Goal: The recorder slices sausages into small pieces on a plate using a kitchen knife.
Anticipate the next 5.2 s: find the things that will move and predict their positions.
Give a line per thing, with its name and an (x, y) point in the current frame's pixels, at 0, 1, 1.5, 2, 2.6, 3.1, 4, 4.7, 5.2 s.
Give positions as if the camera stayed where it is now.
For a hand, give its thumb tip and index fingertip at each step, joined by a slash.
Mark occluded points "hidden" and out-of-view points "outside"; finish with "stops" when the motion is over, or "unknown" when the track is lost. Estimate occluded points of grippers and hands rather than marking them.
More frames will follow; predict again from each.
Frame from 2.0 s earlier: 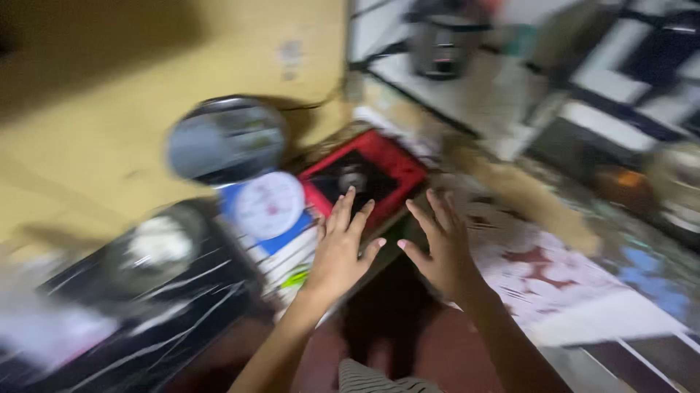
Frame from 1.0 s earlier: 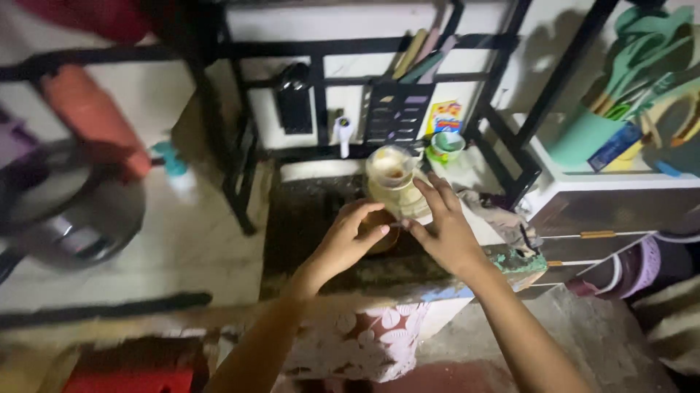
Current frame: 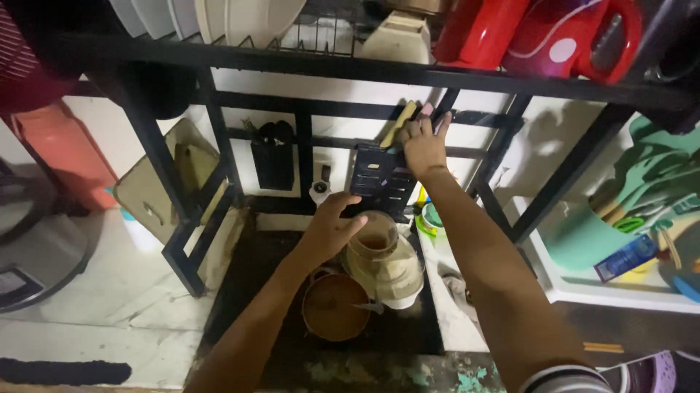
teal-handled kitchen knife: (385, 162) (387, 188) (495, 116) (370, 79) (404, 32) outside outside (458, 80) (289, 266)
left hand: (363, 219)/(356, 199) (325, 208)/(320, 180) (265, 115)/(256, 69) (159, 44)/(160, 13) (261, 37)/(262, 7) outside outside (252, 87)/outside outside
right hand: (412, 143)/(405, 132) (409, 209)/(415, 193) (521, 168)/(525, 129) (410, 86)/outside (467, 43)/outside (541, 39)/outside (573, 11)/outside (476, 121)/(487, 88) (280, 277)/(266, 247)

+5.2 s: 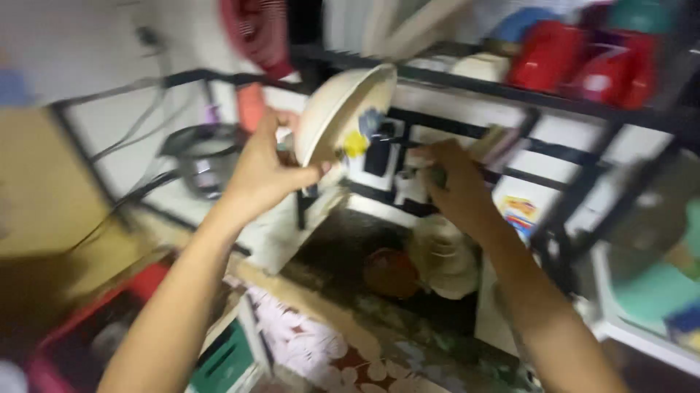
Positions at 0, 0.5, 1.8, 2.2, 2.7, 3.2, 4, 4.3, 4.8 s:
teal-handled kitchen knife: (433, 172) (250, 246) outside outside outside outside stops
cream bowl with flower pattern: (345, 116) (139, 291) outside outside outside outside outside stops
left hand: (324, 167)/(300, 123) (88, 336)/(116, 306) outside outside outside outside outside outside outside
right hand: (426, 175)/(426, 153) (235, 273)/(217, 239) outside outside outside outside outside outside outside

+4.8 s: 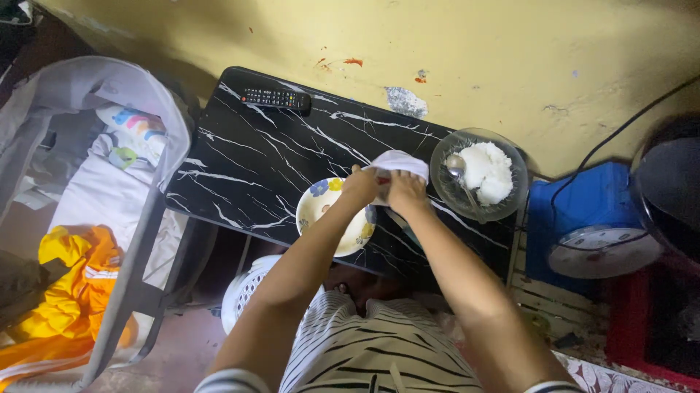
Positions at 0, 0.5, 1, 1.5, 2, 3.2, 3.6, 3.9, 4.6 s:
white plastic bag: (398, 171) (398, 177) (415, 180) (413, 175) (418, 177) (412, 183) (420, 168) (430, 167) (407, 160)
red sausage: hidden hidden (399, 184) (406, 177) (405, 184) (413, 178) (410, 174) (415, 168) (406, 157)
left hand: (378, 177)/(380, 172) (364, 172)/(368, 165) (372, 188)/(400, 172) (390, 184)/(396, 159) (393, 184)/(407, 169) (396, 186)/(413, 169) (402, 190)/(411, 159) (400, 169)/(393, 162) (389, 149)/(407, 146)
right hand: (387, 188)/(393, 170) (391, 187)/(406, 181) (400, 195)/(402, 175) (405, 186)/(408, 169) (404, 188)/(407, 154) (405, 190)/(396, 166) (402, 182)/(401, 151) (407, 175)/(419, 149) (402, 160)/(406, 141)

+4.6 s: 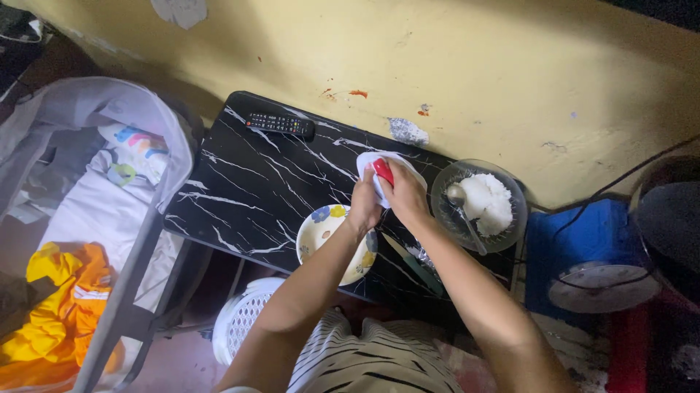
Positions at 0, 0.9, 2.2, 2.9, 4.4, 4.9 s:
white plastic bag: (385, 175) (398, 189) (402, 193) (391, 188) stops
red sausage: (384, 172) (411, 177) (410, 177) (391, 176) (376, 160) (383, 175)
left hand: (369, 167)/(385, 164) (379, 181)/(386, 178) (394, 187)/(390, 174) (366, 164)/(372, 141) (386, 170)/(382, 156) (378, 163)/(389, 170)
right hand: (380, 175)/(384, 159) (416, 169)/(420, 153) (408, 174)/(409, 167) (409, 163)/(405, 149) (410, 164)/(406, 171) (406, 149)/(397, 144)

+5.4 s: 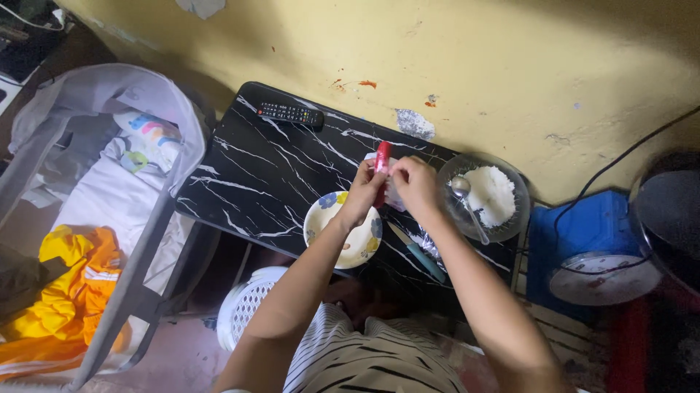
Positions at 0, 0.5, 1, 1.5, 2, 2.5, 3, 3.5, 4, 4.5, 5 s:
teal-handled kitchen knife: (419, 252) (419, 252) (419, 252) (419, 252) (419, 252) (419, 252) (419, 252) (419, 252) (419, 252) (405, 220) (397, 187)
red sausage: (381, 172) (383, 186) (361, 166) (345, 168) (339, 179) (345, 202) (345, 213) (346, 213) (340, 216) (343, 218) (352, 213)
clear pinkish sausage casing: hidden hidden (394, 177) (406, 165) (417, 166) (371, 163) (373, 161) (375, 158) (381, 149) stops
left hand: (384, 169)/(385, 165) (377, 167)/(389, 170) (336, 152)/(346, 152) (318, 157)/(329, 157) (314, 164)/(327, 166) (328, 186)/(348, 190) (342, 195)/(353, 205) (342, 196)/(353, 200) (346, 203)/(345, 203) (343, 202)/(348, 201) (352, 207)/(353, 196)
right hand: (395, 171)/(395, 170) (383, 198)/(384, 197) (408, 186)/(406, 186) (452, 167)/(451, 166) (450, 155)/(449, 156) (390, 171)/(379, 168) (388, 162)/(388, 160) (386, 167)/(388, 166) (406, 168)/(406, 151) (405, 247)/(410, 232) (389, 212)/(388, 207)

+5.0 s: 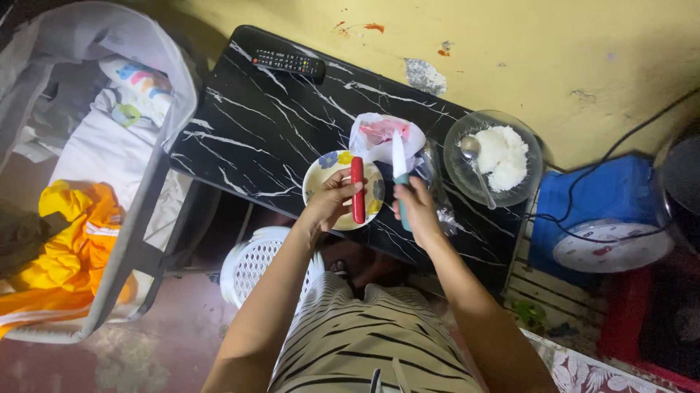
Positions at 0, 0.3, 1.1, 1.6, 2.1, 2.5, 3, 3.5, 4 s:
teal-handled kitchen knife: (400, 177) (366, 151) (360, 164) (366, 169) (367, 173) (371, 169) (377, 160) (356, 169) (356, 177)
red sausage: (358, 190) (355, 193) (355, 192) (356, 192) (356, 193) (356, 189) (354, 182) (356, 179) (351, 175)
right hand: (397, 189)/(397, 184) (362, 175)/(367, 168) (375, 186)/(377, 176) (375, 188)/(381, 179) (376, 194)/(382, 185) (381, 187)/(383, 185) (387, 179)/(391, 163) (371, 188)/(376, 182) (369, 192)/(376, 187)

